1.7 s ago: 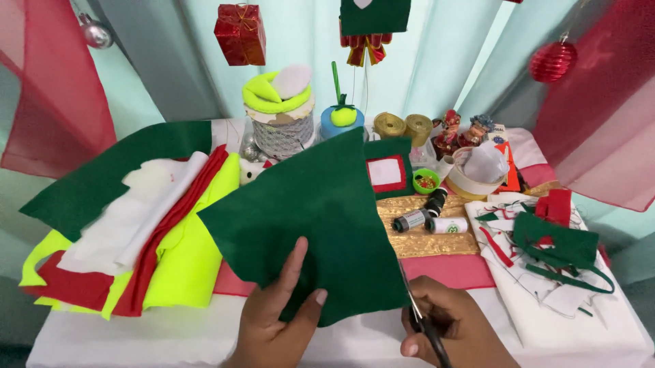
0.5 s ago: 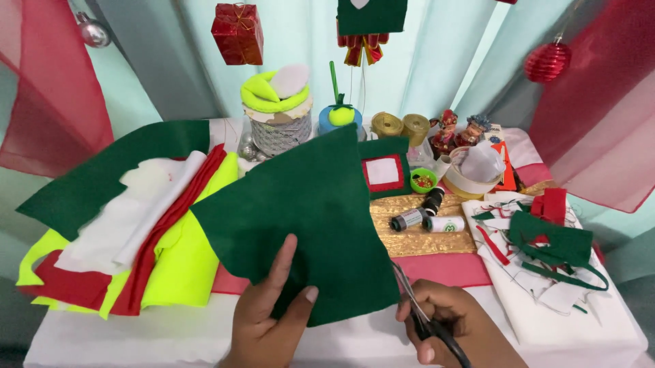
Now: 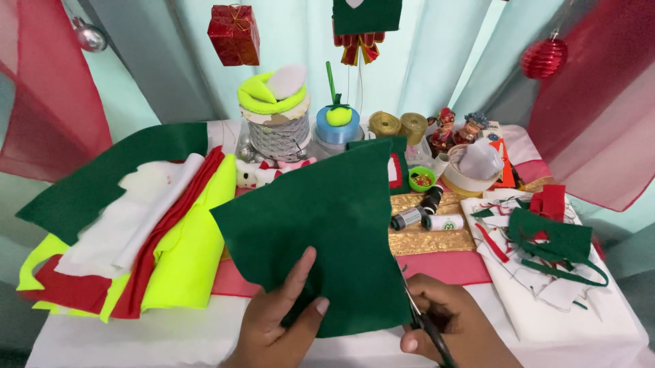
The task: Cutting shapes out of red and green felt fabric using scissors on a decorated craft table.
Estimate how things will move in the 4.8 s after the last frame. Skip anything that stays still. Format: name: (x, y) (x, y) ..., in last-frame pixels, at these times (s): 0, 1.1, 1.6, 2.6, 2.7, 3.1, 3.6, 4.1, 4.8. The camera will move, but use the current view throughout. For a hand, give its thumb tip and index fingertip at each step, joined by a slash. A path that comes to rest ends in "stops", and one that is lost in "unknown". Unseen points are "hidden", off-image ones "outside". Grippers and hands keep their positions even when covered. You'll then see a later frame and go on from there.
dark green felt piece: (319, 237) (317, 234) (318, 231) (347, 250) (346, 249) (277, 215) (280, 217) stops
black-handled scissors: (418, 312) (418, 312) (417, 312) (425, 298) (424, 296) (413, 307) (409, 315) stops
left hand: (321, 305)/(309, 249) (323, 304)/(309, 249) (325, 298)/(305, 236) (337, 307)/(332, 242) (336, 307)/(330, 241) (303, 282)/(258, 228) stops
right hand: (392, 335)/(388, 307) (386, 328)/(394, 303) (386, 327)/(399, 305) (405, 316)/(413, 302) (404, 316)/(412, 301) (389, 329)/(396, 308) (383, 339)/(392, 316) stops

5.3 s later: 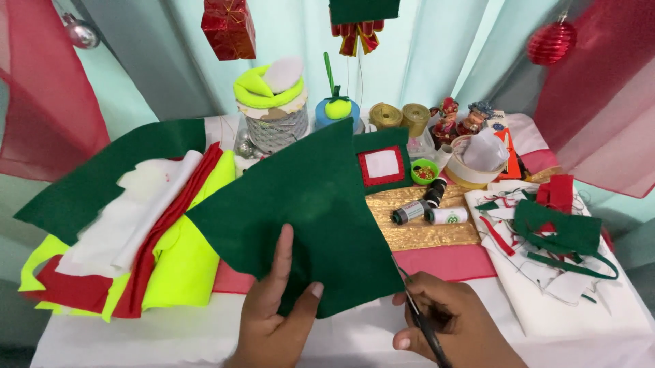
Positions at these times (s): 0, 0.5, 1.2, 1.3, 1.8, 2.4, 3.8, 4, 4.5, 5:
dark green felt piece: (300, 220) (304, 222) (295, 224) (295, 223) (297, 219) (344, 244) (351, 254) (354, 256) (352, 253) (359, 266)
black-handled scissors: (414, 309) (414, 310) (413, 311) (413, 309) (414, 306) (474, 268) (429, 301) (429, 298) stops
left hand: (316, 288)/(283, 226) (320, 291)/(290, 229) (311, 296)/(280, 238) (312, 295)/(279, 237) (312, 291)/(278, 233) (336, 308)/(329, 245) (341, 315)/(336, 245) (342, 316)/(339, 246) (339, 314)/(333, 246) (343, 323)/(341, 248)
right hand: (387, 332)/(403, 312) (386, 330)/(393, 304) (384, 333)/(400, 309) (385, 331)/(398, 307) (386, 327)/(398, 303) (420, 300)/(433, 248) (402, 314)/(429, 307) (400, 308)/(424, 305) (404, 307)/(421, 299) (402, 301)/(406, 285)

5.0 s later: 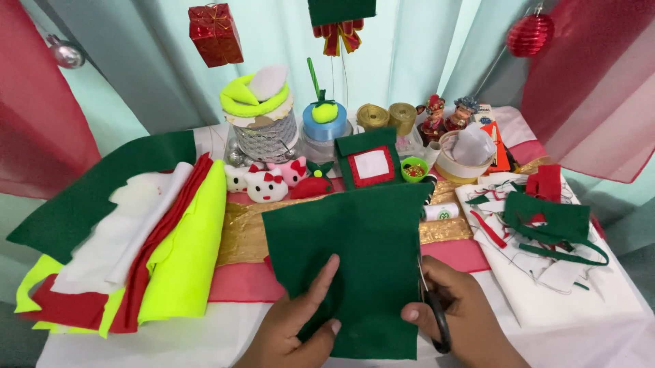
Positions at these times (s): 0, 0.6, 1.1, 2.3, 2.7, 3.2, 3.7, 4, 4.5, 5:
dark green felt piece: (351, 268) (355, 268) (355, 268) (364, 279) (369, 282) (361, 282) (370, 276) (368, 294) (372, 279) (394, 323)
black-handled scissors: (427, 292) (426, 278) (427, 276) (438, 272) (443, 268) (459, 259) (479, 256) (476, 255) (491, 247) (482, 246)
left hand: (338, 326)/(332, 252) (341, 322)/(339, 249) (344, 322)/(342, 250) (349, 330)/(352, 260) (350, 332)/(358, 264) (349, 334)/(356, 262) (335, 303)/(348, 250) (331, 291)/(325, 241) (328, 289)/(324, 243) (341, 334)/(390, 295)
right hand: (396, 301)/(400, 284) (394, 290)/(397, 269) (396, 286)/(398, 265) (409, 279)/(404, 256) (413, 274)/(413, 254) (433, 262)/(431, 254) (431, 273)/(463, 239) (430, 281)/(454, 241) (444, 271)/(459, 234) (440, 277)/(448, 238)

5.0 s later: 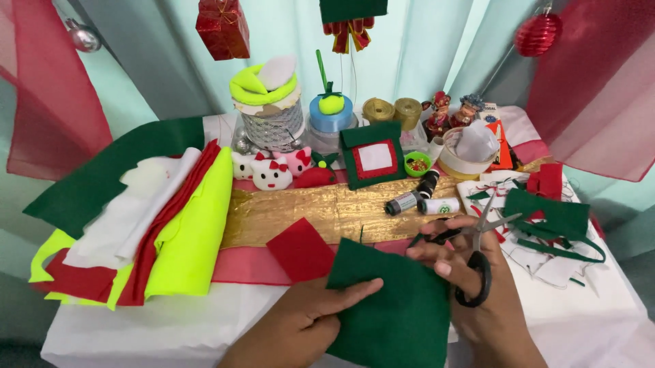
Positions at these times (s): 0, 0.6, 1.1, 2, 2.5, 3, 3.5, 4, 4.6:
dark green felt piece: (389, 305) (357, 278) (380, 257) (293, 231) (331, 225) (316, 227) (325, 232) (312, 225) (325, 229)
black-handled scissors: (477, 235) (475, 250) (475, 259) (406, 269) (410, 263) (421, 287) (422, 315) (425, 308) (422, 308)
left hand: (337, 313)/(386, 278) (276, 273)/(302, 213) (326, 257)/(331, 221) (272, 234)/(302, 210) (331, 250)/(313, 200) (317, 251)/(298, 208) (315, 262)/(307, 216) (334, 266)/(282, 207) (346, 273)/(300, 209)
right hand: (435, 264)/(445, 228) (418, 264)/(450, 246) (417, 262)/(449, 247) (376, 267)/(393, 243) (376, 271)/(392, 245) (391, 303)/(400, 286) (395, 343)/(403, 319) (402, 343)/(408, 320) (395, 337)/(405, 318)

